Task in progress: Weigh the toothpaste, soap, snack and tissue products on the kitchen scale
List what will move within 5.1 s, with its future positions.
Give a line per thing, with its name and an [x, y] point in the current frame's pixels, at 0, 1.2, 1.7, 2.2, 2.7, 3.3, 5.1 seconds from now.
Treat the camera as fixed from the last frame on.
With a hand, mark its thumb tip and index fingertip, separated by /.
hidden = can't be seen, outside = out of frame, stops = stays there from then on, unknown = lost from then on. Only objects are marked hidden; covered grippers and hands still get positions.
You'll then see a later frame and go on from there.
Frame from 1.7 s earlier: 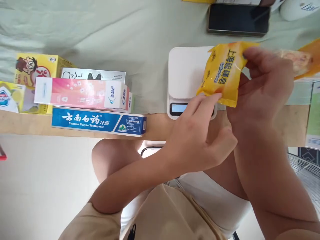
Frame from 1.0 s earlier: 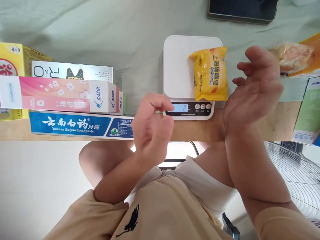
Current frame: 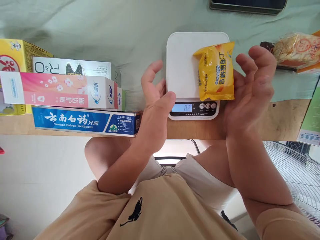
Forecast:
yellow soap packet: [215, 72] [170, 81] [130, 93] [134, 91] stops
clear-wrapped pastry snack: [297, 51] [297, 51] [297, 51] [297, 51] [273, 50] [244, 56] [235, 55]
white kitchen scale: [196, 75] [196, 76] [196, 76] [196, 76] [196, 76] [196, 76] [203, 79]
right hand: [260, 83]/[248, 53] [163, 98]/[157, 86] [122, 115]/[115, 104] [239, 77]/[232, 69] [256, 76]/[288, 33] [231, 74]/[266, 28] [225, 77]/[247, 51]

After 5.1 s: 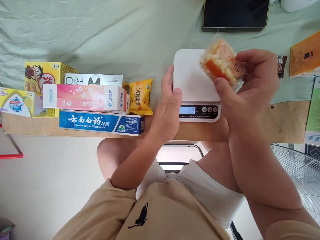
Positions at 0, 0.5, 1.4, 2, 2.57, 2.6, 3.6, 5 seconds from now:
clear-wrapped pastry snack: [222, 64] [166, 88] [160, 98] [159, 97] [161, 95] stops
brown cocoa biscuit packet: [280, 66] [280, 66] [280, 66] [280, 66] [258, 63] [259, 64] [200, 79] [201, 82]
right hand: [216, 81]/[231, 60] [163, 97]/[162, 91] [164, 114]/[154, 99] [160, 109]/[154, 96] [237, 79]/[250, 61] [241, 77]/[254, 58] [202, 89]/[202, 74] [203, 96]/[206, 74]

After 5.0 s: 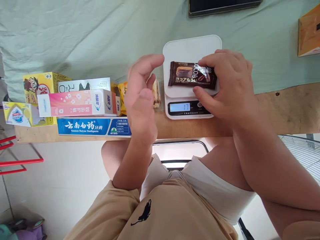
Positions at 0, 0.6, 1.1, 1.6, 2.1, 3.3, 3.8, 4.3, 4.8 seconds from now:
brown cocoa biscuit packet: [193, 75] [153, 94] [120, 97] [127, 97] [123, 92] stops
blue Yunnan Baiyao toothpaste box: hidden hidden hidden hidden hidden hidden [226, 22] [194, 55] [194, 55]
right hand: [195, 90]/[195, 66] [166, 104]/[164, 85] [123, 104]/[129, 95] [130, 104]/[131, 98] [119, 90]/[125, 72] unknown

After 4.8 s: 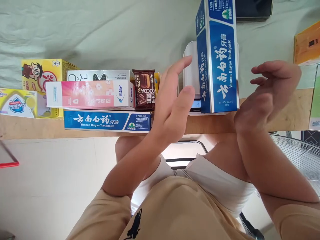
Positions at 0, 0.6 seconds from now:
left hand: [191, 88]/[199, 64] [194, 80]/[201, 61]
right hand: [254, 102]/[254, 72] [247, 119]/[254, 80]

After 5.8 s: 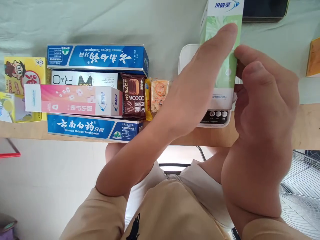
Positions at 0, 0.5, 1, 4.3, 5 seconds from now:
green toothpaste box: [222, 50] [71, 75] stops
orange laundry soap pack: [314, 57] [314, 57] [314, 57] [314, 57] outside
left hand: [202, 36]/[244, 42] [224, 51]/[216, 50] [215, 60]/[200, 60] unknown

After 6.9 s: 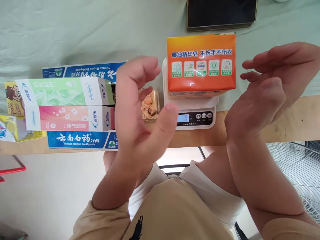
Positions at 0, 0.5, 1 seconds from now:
left hand: [177, 97]/[163, 72] [165, 93]/[161, 65] [166, 90]/[166, 69]
right hand: [257, 88]/[258, 55] [251, 82]/[245, 59] [254, 84]/[252, 63]

